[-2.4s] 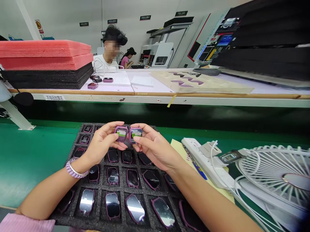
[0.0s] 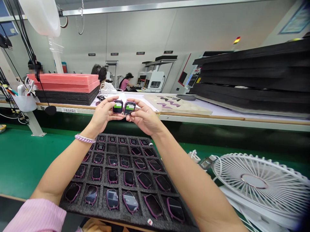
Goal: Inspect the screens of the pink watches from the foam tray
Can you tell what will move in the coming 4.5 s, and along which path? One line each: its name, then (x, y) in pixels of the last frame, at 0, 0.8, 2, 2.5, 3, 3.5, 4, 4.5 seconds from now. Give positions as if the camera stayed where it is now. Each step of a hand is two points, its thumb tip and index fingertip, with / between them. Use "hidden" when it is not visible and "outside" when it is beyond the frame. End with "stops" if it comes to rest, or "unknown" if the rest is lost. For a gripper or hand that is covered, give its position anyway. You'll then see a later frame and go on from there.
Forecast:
pink smartwatch: (118, 107) (114, 114) (110, 102) (106, 100) (106, 105) (120, 116) stops
pink smartwatch: (130, 108) (130, 115) (139, 115) (140, 115) (138, 115) (135, 117) stops
left hand: (116, 103)/(118, 98) (116, 105)/(115, 107) (113, 106)/(111, 96) (108, 102)/(106, 95) (108, 97)/(106, 99) (124, 119)/(122, 110) (122, 123)/(122, 111) (122, 124)/(122, 111)
right hand: (132, 115)/(128, 101) (131, 120)/(128, 107) (138, 118)/(137, 107) (139, 118)/(138, 107) (138, 119)/(137, 108) (136, 120)/(134, 109) (133, 120)/(131, 112) (135, 123)/(132, 112)

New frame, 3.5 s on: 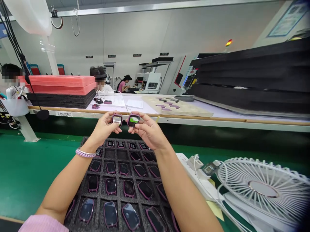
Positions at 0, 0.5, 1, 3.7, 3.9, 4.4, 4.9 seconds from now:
pink smartwatch: (117, 120) (117, 121) (117, 121) hidden (108, 140) (113, 148) (116, 151)
pink smartwatch: (134, 121) (131, 122) (133, 121) (146, 130) (130, 145) (125, 149) (126, 153)
right hand: (134, 125)/(132, 112) (131, 125)/(129, 115) (133, 127)/(130, 115) (148, 126)/(147, 122) (124, 144)/(126, 141) (126, 154)/(122, 143) (126, 154)/(124, 144)

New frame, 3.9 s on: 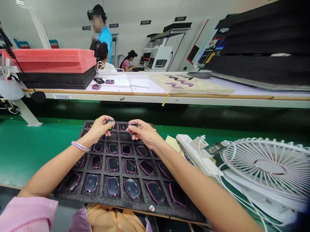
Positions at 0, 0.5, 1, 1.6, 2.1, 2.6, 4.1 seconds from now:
pink smartwatch: (110, 123) (115, 132) (118, 135) (115, 137) (112, 139) hidden hidden
pink smartwatch: (133, 128) (127, 132) (128, 136) (125, 137) (122, 139) hidden hidden
pink smartwatch: hidden hidden hidden (140, 132) (112, 125) (112, 132) (113, 132)
pink smartwatch: hidden hidden hidden (150, 137) (122, 130) (119, 135) (123, 135)
left hand: (115, 123)/(113, 121) (117, 137)/(118, 128) (122, 137)/(122, 129) (139, 136)/(137, 132) (120, 129)/(116, 127) (118, 137)/(117, 131) (117, 136)/(117, 128)
right hand: (126, 127)/(129, 124) (128, 137)/(124, 126) (128, 137)/(126, 127) (149, 138)/(150, 138) (124, 128)/(121, 125) (122, 136)/(120, 129) (126, 138)/(121, 130)

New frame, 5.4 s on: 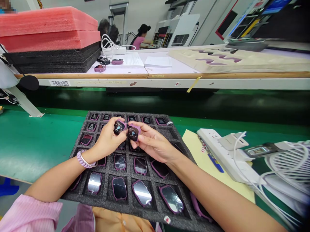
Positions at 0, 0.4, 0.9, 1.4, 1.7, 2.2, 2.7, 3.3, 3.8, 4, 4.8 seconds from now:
pink smartwatch: (119, 127) (119, 127) (119, 125) (122, 127) (123, 126) (125, 128) stops
pink smartwatch: (133, 132) (133, 133) (133, 130) (138, 128) stops
left hand: (125, 131)/(124, 122) (125, 130)/(125, 121) (125, 128)/(122, 119) (123, 125)/(123, 120) (123, 126)/(125, 120) (126, 130)/(126, 121) stops
right hand: (138, 137)/(130, 124) (138, 136)/(130, 124) (137, 129)/(130, 121) (139, 128)/(134, 121) (138, 130)/(134, 121) (137, 130)/(134, 123) (136, 134)/(134, 123) (136, 135)/(135, 122) (136, 131)/(135, 124) (136, 132)/(135, 124) (138, 134)/(135, 123)

